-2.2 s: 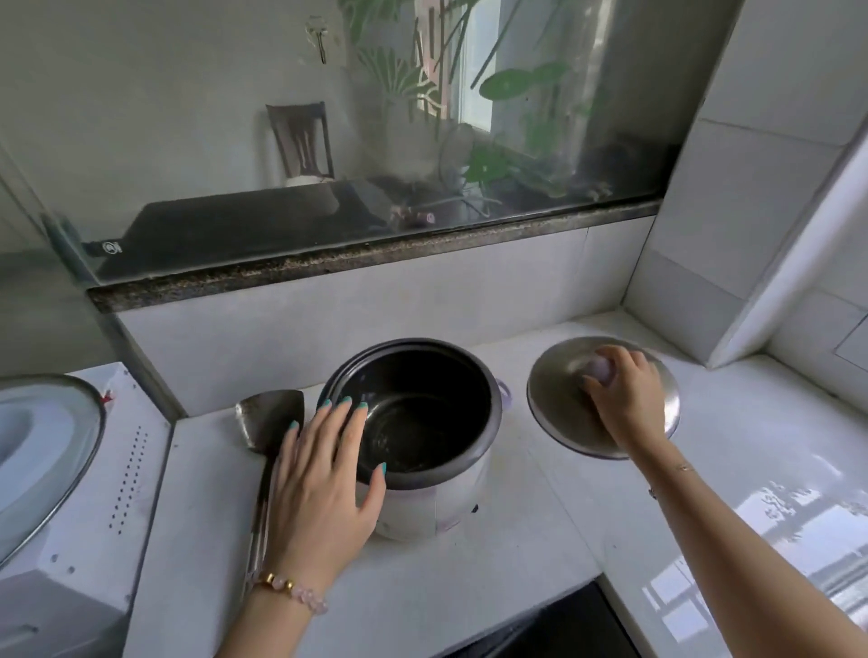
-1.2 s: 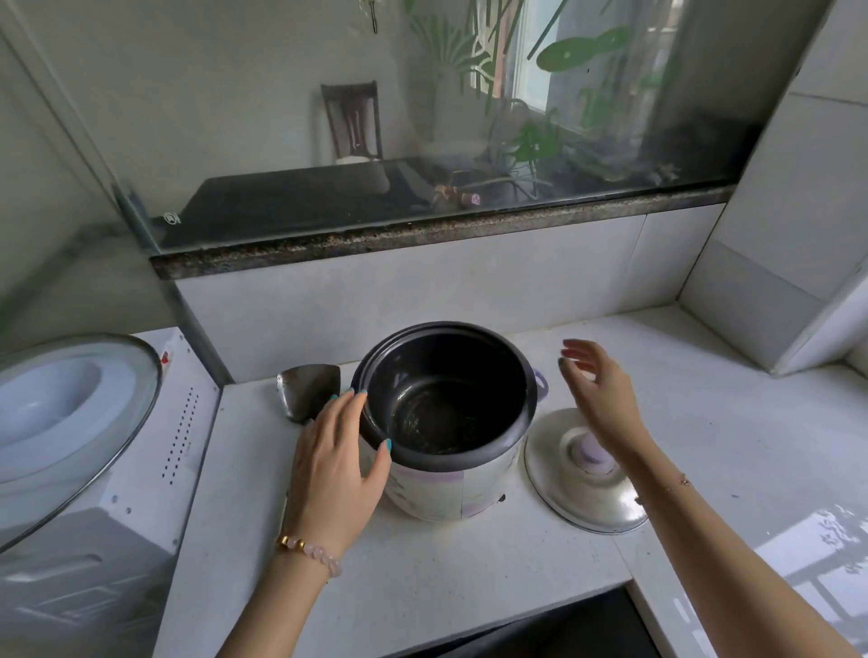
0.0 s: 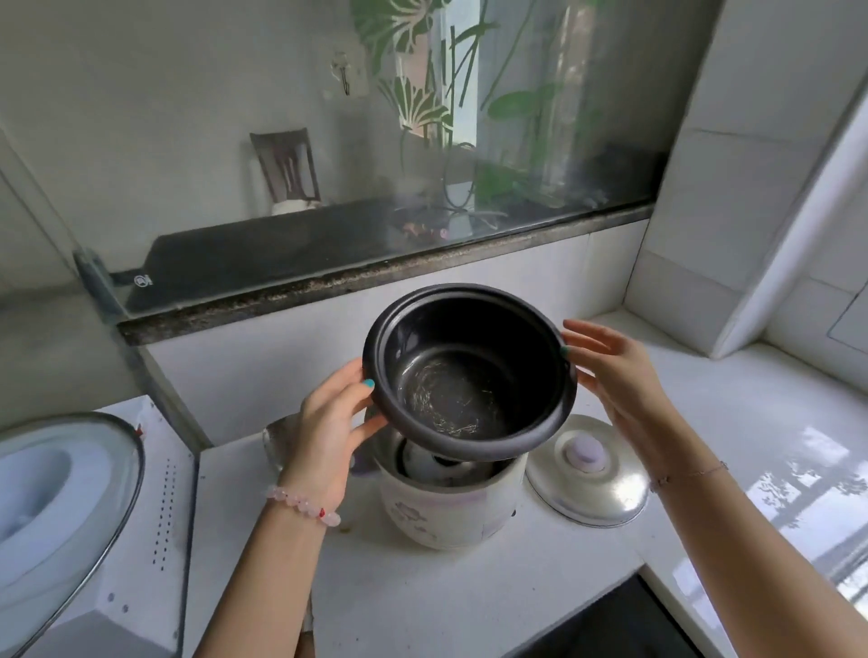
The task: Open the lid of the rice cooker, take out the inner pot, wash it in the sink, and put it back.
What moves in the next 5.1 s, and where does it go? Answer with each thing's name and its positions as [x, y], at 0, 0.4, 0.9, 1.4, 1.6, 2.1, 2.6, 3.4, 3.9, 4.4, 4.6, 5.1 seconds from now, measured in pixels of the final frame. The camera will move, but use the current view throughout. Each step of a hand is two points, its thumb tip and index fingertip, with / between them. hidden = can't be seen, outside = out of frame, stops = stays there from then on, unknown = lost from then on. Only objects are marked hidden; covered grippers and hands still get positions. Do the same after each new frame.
black-lined inner pot: [469, 370] [647, 416] outside outside outside outside outside outside outside outside outside outside
left hand: [365, 376]/[379, 352] [546, 408]/[562, 374] [824, 547]/[850, 543] outside outside outside outside outside outside outside outside outside
right hand: [556, 348]/[561, 323] [779, 413]/[804, 377] outside outside outside outside outside outside outside outside outside outside

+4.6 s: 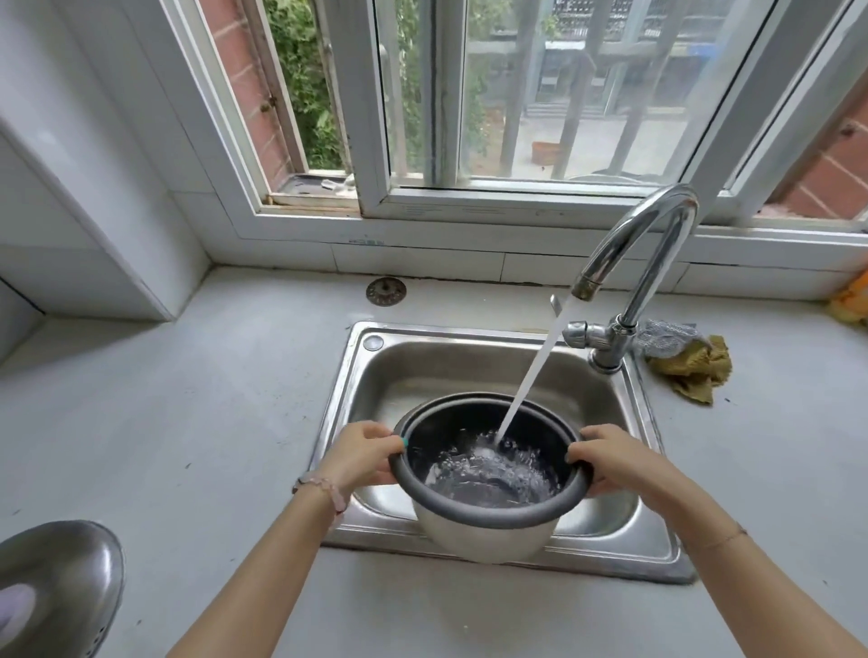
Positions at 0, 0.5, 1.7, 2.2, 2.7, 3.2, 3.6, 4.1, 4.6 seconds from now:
black-lined inner pot: [491, 468] [498, 453] [521, 405] [521, 438] [498, 439] [494, 415] [515, 417] [543, 407] [506, 418]
left hand: [402, 444]/[404, 443] [409, 420]/[410, 421] [442, 425]/[435, 403] [439, 447]/[439, 434] [429, 414]/[426, 396] [415, 432]/[411, 399] [452, 424]/[457, 426] [485, 432]/[501, 433] [446, 465]/[462, 458]
right hand: [565, 457]/[571, 461] [570, 445]/[569, 449] [594, 410]/[591, 392] [592, 420]/[601, 426] [572, 454]/[562, 449] [561, 420]/[564, 406] [577, 420]/[575, 399] [586, 434]/[578, 431] [605, 454]/[616, 429]

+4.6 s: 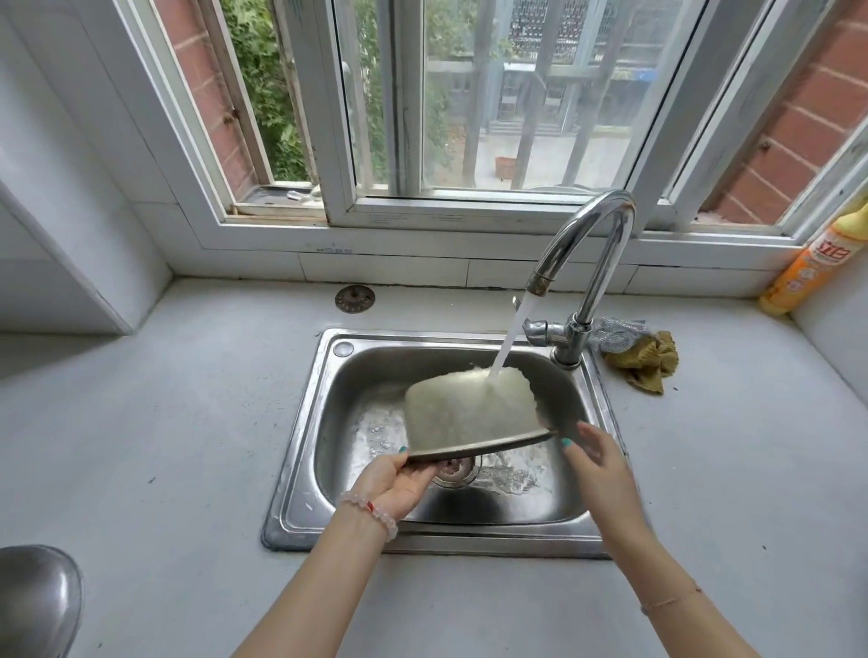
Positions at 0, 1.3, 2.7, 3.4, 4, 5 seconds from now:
black-lined inner pot: [473, 414] [505, 411] [476, 409] [472, 414] [496, 414] [470, 408]
left hand: [417, 462]/[433, 455] [484, 495]/[494, 489] [429, 476]/[434, 460] [421, 402]/[405, 385] [462, 363]/[446, 360] [423, 447]/[429, 432]
right hand: [565, 441]/[575, 418] [532, 402]/[518, 388] [541, 421]/[532, 417] [524, 488]/[536, 452] [530, 447]/[538, 391] [519, 445]/[517, 441]

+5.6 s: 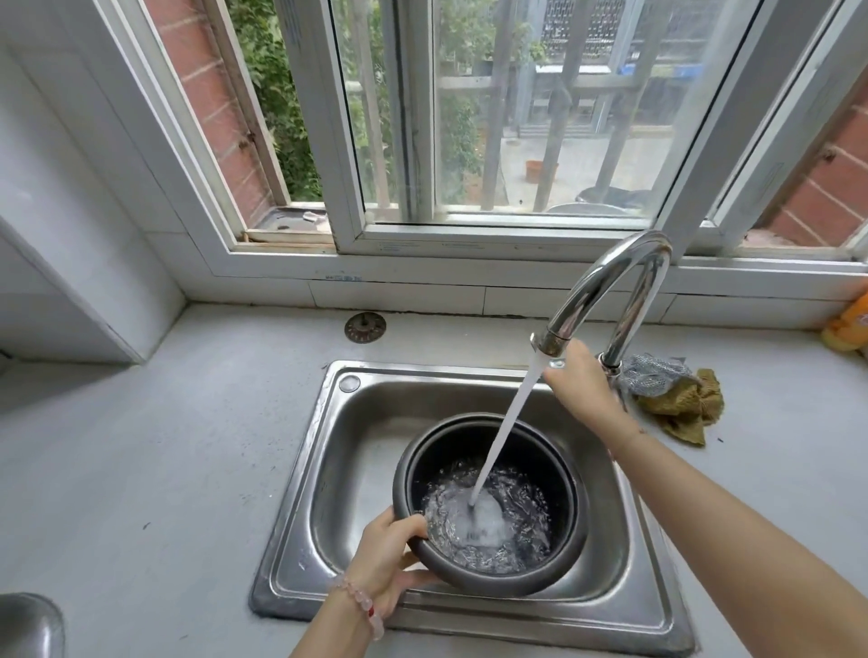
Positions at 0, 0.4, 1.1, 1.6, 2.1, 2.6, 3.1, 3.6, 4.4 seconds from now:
black-lined inner pot: [490, 505] [485, 495] [474, 470] [452, 487] [496, 496] [477, 475] [455, 414] [455, 405] [437, 420]
chrome faucet lever: [537, 345] [536, 340] [552, 356] stops
left hand: [425, 543]/[425, 533] [420, 537]/[421, 527] [411, 509]/[415, 502] [383, 476]/[386, 489] [415, 515]/[427, 495] [400, 516]/[402, 489] [370, 455]/[361, 456] [362, 463]/[352, 469] [351, 476]/[336, 481]
right hand: [536, 362]/[549, 337] [540, 345]/[536, 346] [529, 419]/[525, 432] [520, 485]/[507, 480] [571, 499]/[558, 484] [553, 467]/[537, 451] [528, 460]/[525, 448] [534, 456]/[531, 445] [517, 456]/[522, 453]

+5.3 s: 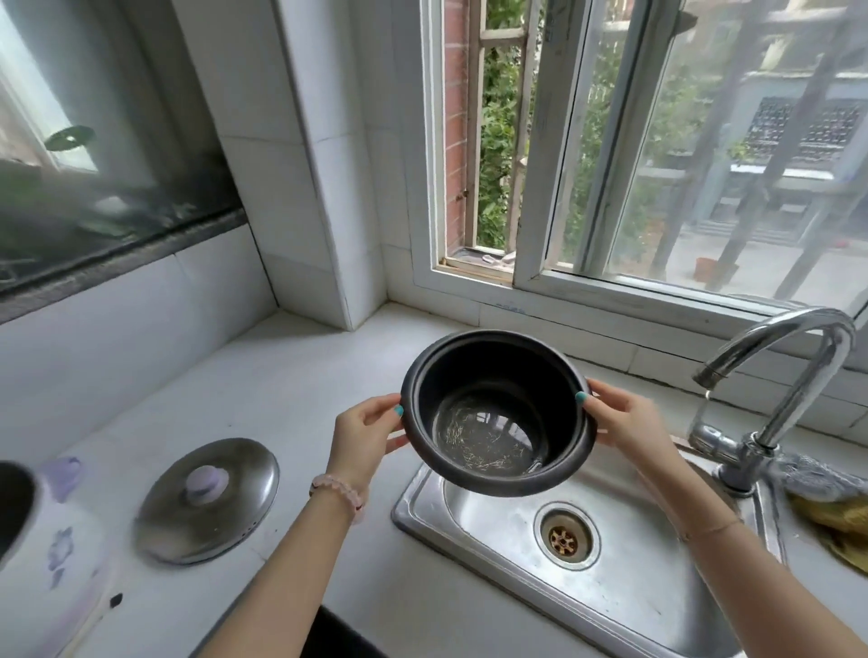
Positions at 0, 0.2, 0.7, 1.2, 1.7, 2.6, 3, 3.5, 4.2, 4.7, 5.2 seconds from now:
steel lid with lilac knob: [208, 499] [208, 499] [208, 499] [208, 499] [208, 499] [208, 499] [222, 496] [209, 421] outside outside outside
black-lined inner pot: [498, 411] [425, 420] [144, 485] outside outside outside stops
left hand: [399, 410]/[409, 399] [309, 437]/[321, 420] outside outside outside outside outside outside outside outside outside
right hand: [576, 393]/[567, 374] [499, 387]/[490, 384] [244, 402]/[223, 397] outside [3, 464]/outside [90, 447]/[83, 441] [187, 491]/[191, 476] [182, 406]/[183, 406] outside outside outside

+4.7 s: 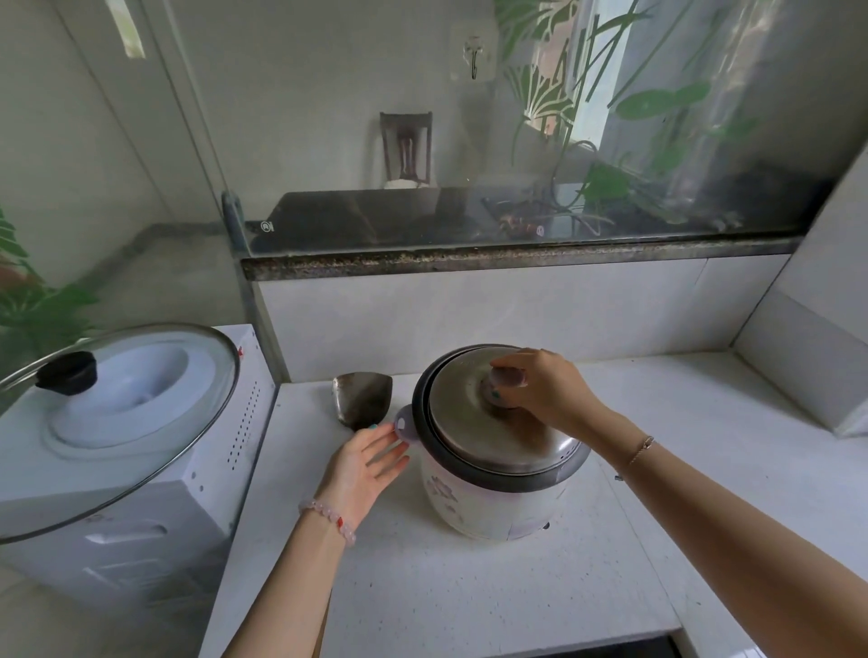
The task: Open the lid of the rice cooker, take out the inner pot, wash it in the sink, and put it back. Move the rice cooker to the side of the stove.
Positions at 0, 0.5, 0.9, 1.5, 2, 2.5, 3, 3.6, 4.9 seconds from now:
steel lid with lilac knob: [503, 407] [505, 407] [505, 407] [505, 407] [507, 382] [551, 351] [796, 439] outside hidden
black-lined inner pot: [499, 427] [499, 427] [499, 427] [499, 427] [505, 404] [548, 378] [780, 468] outside hidden
white and lilac rice cooker body: [494, 490] [494, 490] [494, 490] [494, 490] [511, 471] [547, 460] [753, 562] outside hidden
left hand: [378, 423]/[396, 422] [382, 425]/[395, 421] [397, 422]/[406, 421] [403, 421]/[410, 424] [394, 401]/[406, 397] [415, 344]/[427, 350] [603, 379]/[616, 394] outside unknown
right hand: [498, 384]/[498, 379] [553, 348]/[554, 327] [589, 412]/[582, 421] [586, 415]/[585, 421] [597, 387]/[594, 397] [668, 366]/[663, 390] outside unknown

